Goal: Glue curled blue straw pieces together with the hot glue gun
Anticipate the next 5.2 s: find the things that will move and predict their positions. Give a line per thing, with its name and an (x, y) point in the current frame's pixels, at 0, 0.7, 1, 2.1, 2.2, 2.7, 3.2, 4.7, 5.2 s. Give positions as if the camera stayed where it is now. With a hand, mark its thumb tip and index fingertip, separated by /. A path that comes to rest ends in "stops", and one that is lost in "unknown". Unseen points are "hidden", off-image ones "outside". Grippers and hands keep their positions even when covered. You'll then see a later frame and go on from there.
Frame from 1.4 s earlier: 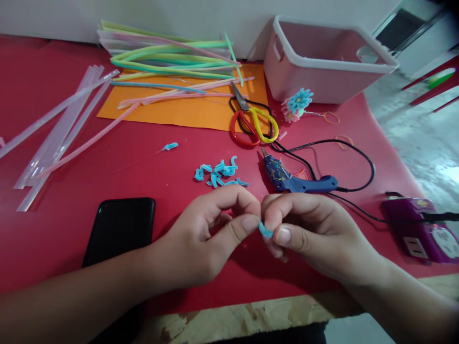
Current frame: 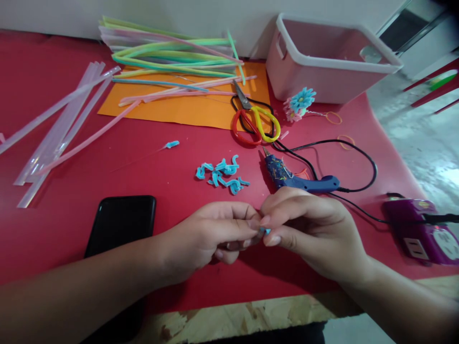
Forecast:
curled blue straw piece: (267, 230) (264, 217) (264, 220) (280, 235) (280, 231) (274, 224) (277, 236) (276, 221) (256, 195)
left hand: (284, 222)/(255, 238) (263, 209)/(252, 222) (262, 214)/(259, 225) (287, 243)/(267, 242) (283, 237)/(269, 239) (284, 226)/(264, 238) (285, 230)/(264, 247) (285, 222)/(263, 230) (262, 197)/(241, 201)
right hand: (259, 241)/(262, 232) (267, 218)/(264, 220) (269, 215)/(270, 226) (283, 224)/(281, 235) (284, 222)/(281, 233) (280, 232)/(272, 213) (273, 252)/(265, 232) (264, 228)/(274, 225) (328, 168)/(321, 200)

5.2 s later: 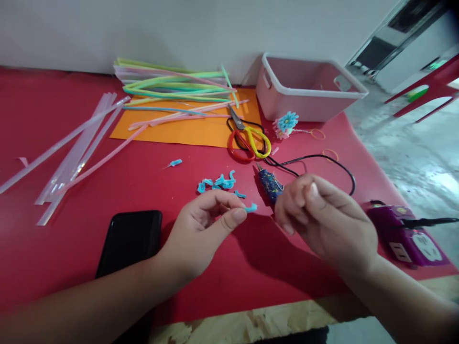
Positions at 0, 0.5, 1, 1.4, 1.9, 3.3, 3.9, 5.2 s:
blue hot glue gun: (273, 189) (273, 189) (273, 189) (291, 179) (334, 166) (334, 225) (310, 232) (309, 231)
curled blue straw piece: (251, 208) (187, 171) (180, 189) (175, 199) stops
curled blue straw piece: hidden hidden hidden hidden (264, 213) (246, 189) stops
left hand: (255, 210)/(239, 213) (187, 171)/(183, 176) (230, 196)/(231, 190) (245, 192)/(243, 193) (263, 200)/(256, 197) (249, 192)/(243, 200) (243, 197)/(244, 200) (247, 198)/(246, 205)
right hand: (304, 186)/(303, 211) (335, 100)/(329, 87) (310, 201)/(288, 190) (318, 191)/(304, 173) (298, 178)/(311, 177) (287, 213)/(300, 216) (286, 217)/(290, 220) (287, 214)/(290, 219)

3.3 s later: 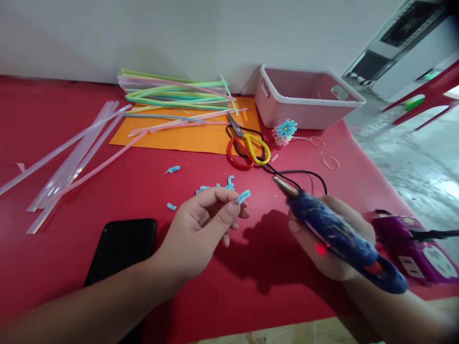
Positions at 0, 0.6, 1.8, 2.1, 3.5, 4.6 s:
blue hot glue gun: (337, 236) (312, 243) (310, 242) (309, 241) (315, 240) (310, 244)
right hand: (288, 223)/(301, 226) (286, 227)/(290, 231) stops

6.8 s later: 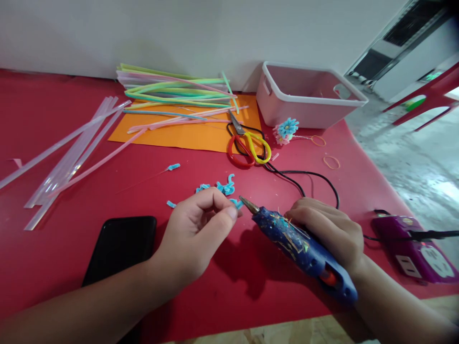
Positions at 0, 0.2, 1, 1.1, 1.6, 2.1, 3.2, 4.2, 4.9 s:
blue hot glue gun: (299, 248) (320, 249) (306, 241) (303, 240) (300, 241) (298, 244) (294, 243) (300, 232) (294, 235)
curled blue straw piece: (238, 204) (245, 198) (244, 199) (243, 198) (242, 200) (240, 202) (238, 201) (242, 193) (242, 197)
left hand: (235, 210)/(226, 226) (240, 207)/(238, 216) (241, 206)/(241, 217) (239, 206)/(239, 217) (238, 207)/(234, 223) (236, 207)/(231, 222) (233, 205)/(231, 222) (238, 200)/(240, 209) (236, 203)/(231, 225)
right hand: (290, 225)/(284, 231) (289, 225)/(293, 231) (288, 223)/(290, 229) (286, 225)/(289, 229) (286, 227)/(286, 229) (285, 228)/(283, 229) (287, 228)/(283, 230) (288, 220)/(285, 220) (289, 217)/(285, 221)

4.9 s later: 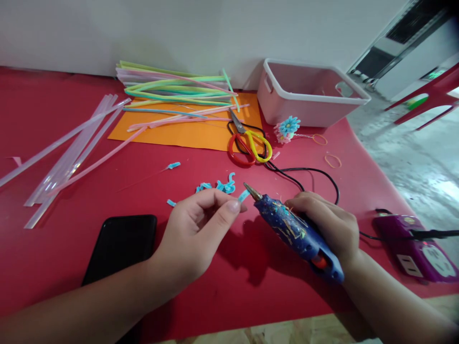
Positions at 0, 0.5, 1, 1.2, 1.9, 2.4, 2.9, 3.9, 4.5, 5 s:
blue hot glue gun: (295, 234) (295, 238) (292, 241) (293, 243) (293, 246) (294, 246) (328, 214) (329, 196) (330, 200) (326, 194)
curled blue straw piece: (243, 196) (241, 200) (238, 203) (237, 203) (237, 203) (240, 202) (249, 200) (271, 232) (275, 245) (273, 237)
left hand: (237, 202)/(232, 224) (235, 205)/(228, 225) (233, 206)/(223, 224) (235, 208)/(224, 226) (234, 207)/(225, 227) (234, 209)/(228, 228) (239, 203)/(244, 217) (265, 232)/(262, 236) (265, 241)/(264, 251) (263, 242)/(264, 247)
right hand: (290, 216)/(286, 221) (290, 220)/(284, 223) (285, 219)/(283, 223) (285, 221)/(283, 223) (286, 221)/(282, 225) (286, 222)/(283, 226) (282, 212)/(290, 211) (280, 228)/(288, 213) (278, 236)/(288, 220) (278, 228)/(288, 214)

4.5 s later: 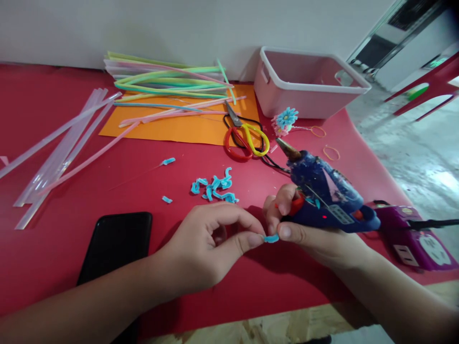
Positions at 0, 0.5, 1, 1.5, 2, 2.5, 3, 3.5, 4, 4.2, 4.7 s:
blue hot glue gun: (327, 192) (323, 186) (292, 201) (282, 213) (283, 214) (283, 217) (279, 223) (279, 226) (284, 226) (291, 216) (285, 220)
curled blue straw piece: (271, 239) (269, 231) (237, 185) (229, 180) (231, 181) (231, 183) (230, 185) (230, 188) (232, 186) (233, 179) (235, 184)
left hand: (261, 235)/(260, 246) (259, 237)/(260, 242) (237, 189)/(238, 198) (228, 182)/(226, 195) (229, 184)/(225, 201) (228, 185)/(226, 202) (228, 189)/(224, 205) (227, 190)/(224, 205) (227, 188)/(225, 204) (226, 185)/(226, 193) (230, 186)/(231, 191)
right hand: (274, 230)/(285, 214) (274, 223)/(284, 207) (275, 209)/(281, 202) (277, 216)/(274, 209) (277, 217)/(275, 210) (277, 218)/(275, 211) (277, 220)/(272, 213) (277, 221)/(270, 215) (279, 220)/(275, 209) (283, 213)/(281, 205) (281, 216)/(277, 207)

